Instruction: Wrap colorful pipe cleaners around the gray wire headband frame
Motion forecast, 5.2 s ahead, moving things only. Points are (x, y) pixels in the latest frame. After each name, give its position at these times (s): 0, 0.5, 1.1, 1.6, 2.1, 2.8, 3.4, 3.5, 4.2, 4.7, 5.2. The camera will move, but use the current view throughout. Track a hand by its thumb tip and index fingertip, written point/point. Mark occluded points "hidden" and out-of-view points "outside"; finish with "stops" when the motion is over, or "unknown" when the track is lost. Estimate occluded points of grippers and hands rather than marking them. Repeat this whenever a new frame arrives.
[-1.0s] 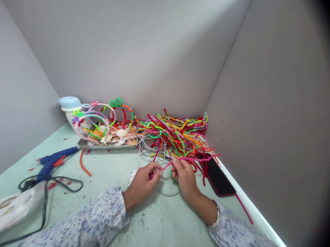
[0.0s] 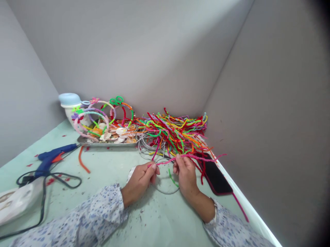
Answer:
pink pipe cleaner: (183, 156) (179, 158) (179, 157) (176, 158) (176, 158) (172, 159) (172, 162) (171, 162) (169, 167) stops
left hand: (156, 164)/(158, 177) (156, 169)/(158, 182) (155, 165)/(158, 179) (158, 172)/(159, 184) (161, 171)/(153, 183) (162, 173)/(162, 182) (162, 172)/(161, 179) (162, 172)/(161, 180) (166, 178)/(164, 180) (164, 174)/(162, 178) (164, 175)/(163, 180)
right hand: (178, 155)/(176, 165) (175, 155)/(176, 164) (169, 160)/(169, 167) (167, 161)/(169, 167) (169, 160)/(171, 168) (168, 162)/(166, 165) (172, 156)/(169, 161) (172, 156)/(169, 161) (170, 160)/(166, 163) (171, 158)/(173, 169) (171, 156)/(173, 167)

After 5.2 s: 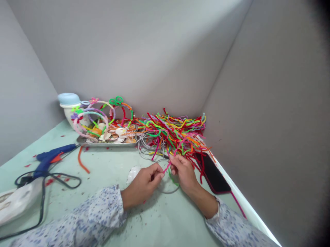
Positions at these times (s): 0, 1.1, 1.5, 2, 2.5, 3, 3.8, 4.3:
pink pipe cleaner: (168, 167) (165, 167) (163, 167) (163, 170) (164, 172) (157, 190) (167, 187) (173, 185)
left hand: (165, 174)/(163, 179) (159, 171)/(160, 175) (164, 170)/(161, 176) (164, 172)/(162, 178) (163, 166)/(160, 171) (160, 162)/(157, 168) (155, 158)/(155, 158) (154, 158)/(156, 155)
right hand: (171, 156)/(173, 167) (168, 159)/(171, 172) (166, 164)/(161, 162) (163, 165)/(168, 173) (164, 165)/(166, 173) (155, 178)/(157, 186) (159, 177)/(162, 185) (166, 177)/(169, 185)

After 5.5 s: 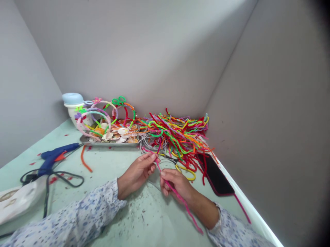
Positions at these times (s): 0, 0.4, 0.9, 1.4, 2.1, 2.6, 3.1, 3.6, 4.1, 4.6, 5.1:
pink pipe cleaner: (173, 189) (173, 189) (178, 190) (173, 197) (176, 196) (165, 210) (179, 208) (178, 210) (169, 211) (170, 212) (172, 211)
left hand: (157, 157)/(157, 157) (154, 154)/(156, 153) (151, 152)/(154, 155) (156, 155)/(160, 158) (153, 153)/(155, 152) (160, 159)/(162, 159) (159, 161)/(161, 157) (159, 161)/(161, 155) (161, 161)/(161, 163) stops
right hand: (160, 173)/(161, 185) (162, 172)/(162, 183) (164, 175)/(167, 185) (163, 175)/(161, 184) (165, 177)/(167, 185) (162, 170)/(159, 177) (164, 172)/(166, 177) (163, 173)/(166, 180) (162, 170)/(164, 177) stops

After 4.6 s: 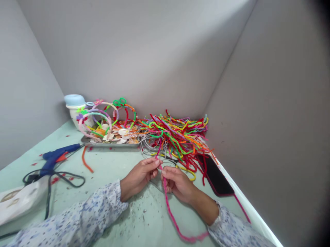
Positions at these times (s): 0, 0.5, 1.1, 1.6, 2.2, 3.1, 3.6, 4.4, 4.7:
pink pipe cleaner: (170, 213) (172, 211) (169, 212) (167, 212) (166, 208) (165, 206) (164, 209) (163, 211) (163, 212)
right hand: (161, 172)/(163, 179) (162, 173)/(163, 180) (161, 172)/(162, 179) (160, 173)/(160, 179) (160, 174)/(160, 178) (158, 177)/(159, 182) (158, 174)/(159, 179) (156, 180)/(161, 185) (156, 181)/(162, 184)

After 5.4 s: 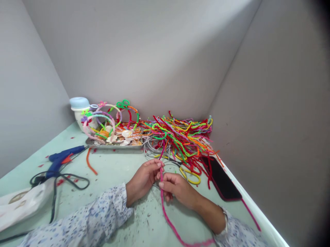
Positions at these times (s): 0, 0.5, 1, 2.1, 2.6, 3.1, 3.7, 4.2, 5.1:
right hand: (159, 183)/(164, 189) (158, 184)/(164, 189) (158, 183)/(163, 188) (160, 180)/(164, 187) (159, 180)/(161, 187) (160, 178)/(163, 186) (163, 177)/(162, 183) stops

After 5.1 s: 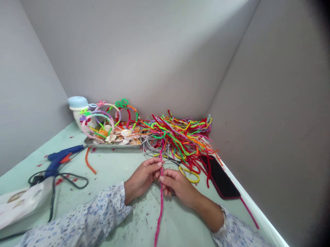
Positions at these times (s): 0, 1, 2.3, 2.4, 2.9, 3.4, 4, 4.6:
pink pipe cleaner: (161, 209) (163, 208) (165, 209) (165, 209) (166, 209) (164, 206) (158, 186) (160, 188)
left hand: (163, 164)/(164, 163) (163, 164)/(161, 166) (161, 162)/(160, 165) (161, 162)/(159, 165) (160, 162)/(159, 163) (159, 159)/(160, 162) (169, 169)/(167, 171) (172, 176)/(170, 175)
right hand: (160, 177)/(161, 181) (159, 180)/(162, 184) (157, 187)/(163, 190) (158, 187)/(163, 190) (158, 189)/(162, 192) (159, 185)/(163, 189) (174, 159)/(174, 164) (173, 159)/(173, 163)

